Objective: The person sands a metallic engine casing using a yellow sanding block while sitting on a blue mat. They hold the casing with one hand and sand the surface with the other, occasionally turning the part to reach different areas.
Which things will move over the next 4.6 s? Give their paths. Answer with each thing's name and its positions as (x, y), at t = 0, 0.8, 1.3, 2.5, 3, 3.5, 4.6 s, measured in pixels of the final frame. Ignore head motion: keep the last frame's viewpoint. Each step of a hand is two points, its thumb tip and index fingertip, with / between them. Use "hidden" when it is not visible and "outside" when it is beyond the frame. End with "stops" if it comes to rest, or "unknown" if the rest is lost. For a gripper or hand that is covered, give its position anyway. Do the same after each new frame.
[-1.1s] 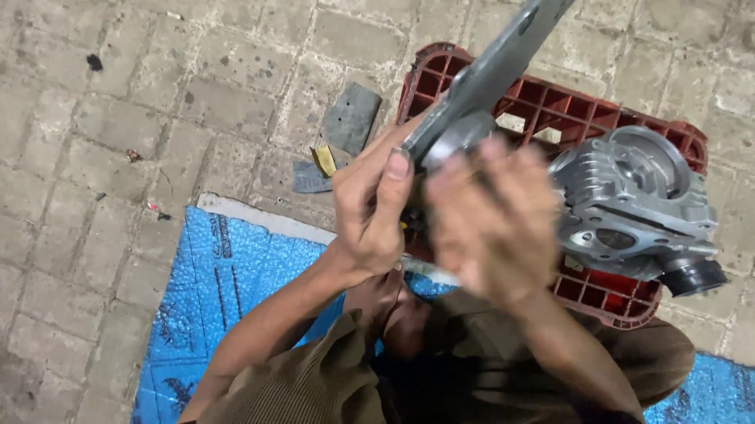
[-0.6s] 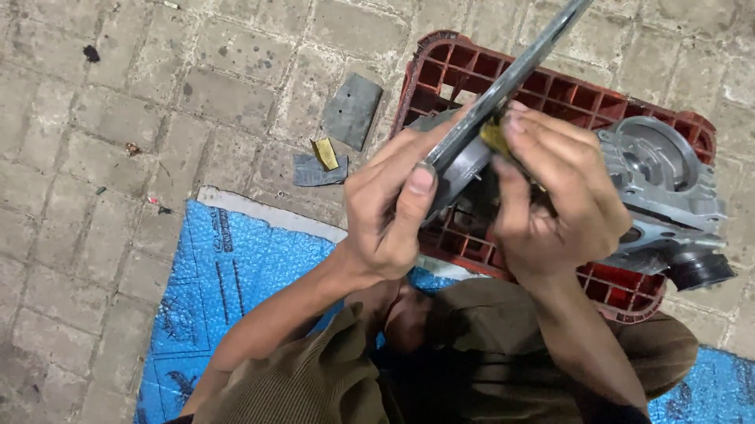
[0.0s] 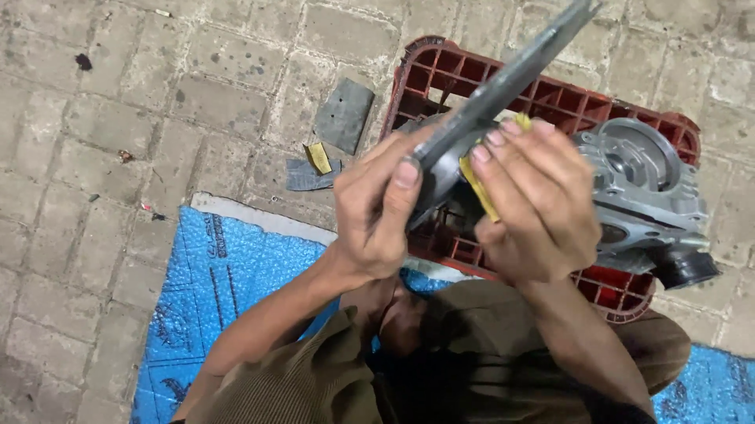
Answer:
gray metal engine casing: (481, 115) (492, 111) (497, 125) (498, 108) (493, 121) (484, 127) (494, 129)
yellow sanding block: (486, 174) (468, 193) (499, 178) (457, 207) (432, 244) hidden hidden
left hand: (414, 167)/(444, 119) (421, 179)/(454, 130) (428, 188)/(462, 147) (408, 187)/(438, 143) (409, 196)/(436, 150) (404, 197)/(434, 152) (410, 197)/(440, 156)
right hand: (458, 181)/(466, 177) (453, 213)/(455, 175) (481, 173)/(490, 166) (445, 178)/(444, 184) (422, 240)/(413, 225) (504, 156)/(499, 140) (484, 175)/(469, 172)

